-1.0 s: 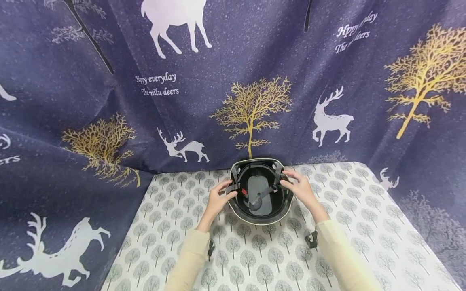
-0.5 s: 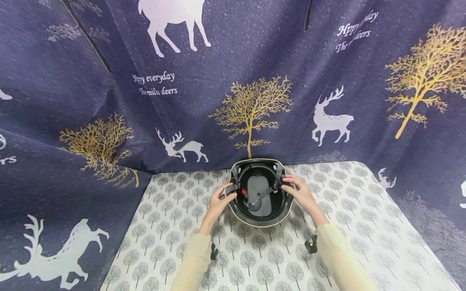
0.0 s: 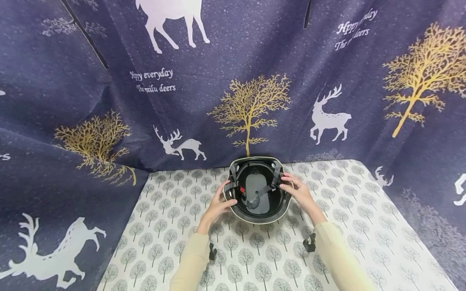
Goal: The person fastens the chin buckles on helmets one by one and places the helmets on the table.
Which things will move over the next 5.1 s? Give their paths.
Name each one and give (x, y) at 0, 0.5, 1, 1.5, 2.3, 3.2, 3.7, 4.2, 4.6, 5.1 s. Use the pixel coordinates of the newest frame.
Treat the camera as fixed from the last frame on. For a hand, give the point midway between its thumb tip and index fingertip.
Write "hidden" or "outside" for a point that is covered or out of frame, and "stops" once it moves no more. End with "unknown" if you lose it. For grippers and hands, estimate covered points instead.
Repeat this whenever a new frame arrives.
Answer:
cream helmet with black lining: (257, 191) (256, 191) (254, 191) (250, 188) (251, 186) (259, 184) (246, 181) (247, 182) (251, 183) (252, 187)
left hand: (232, 191) (229, 192) (227, 190) (226, 183) (229, 180) (238, 173) (230, 167) (228, 168) (237, 169) (246, 171)
right hand: (281, 183) (278, 188) (275, 188) (272, 187) (270, 178) (242, 202) (235, 195) (236, 194) (243, 194) (264, 166)

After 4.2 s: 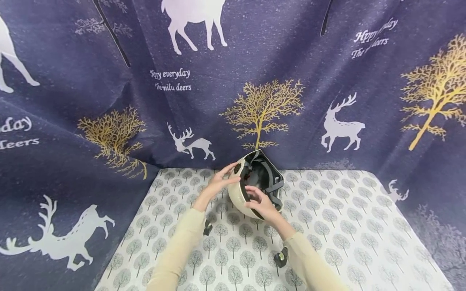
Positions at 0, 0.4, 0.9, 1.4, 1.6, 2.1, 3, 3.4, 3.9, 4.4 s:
cream helmet with black lining: (255, 184) (258, 185) (260, 190) (262, 190) (261, 191) (245, 184) (251, 187) (252, 188) (257, 189) (261, 191)
left hand: (237, 169) (245, 170) (254, 173) (256, 172) (252, 174) (229, 171) (233, 175) (235, 176) (236, 180) (236, 183)
right hand: (243, 196) (250, 195) (272, 169) (262, 166) (259, 168) (263, 168) (275, 173) (275, 168) (276, 169) (283, 171)

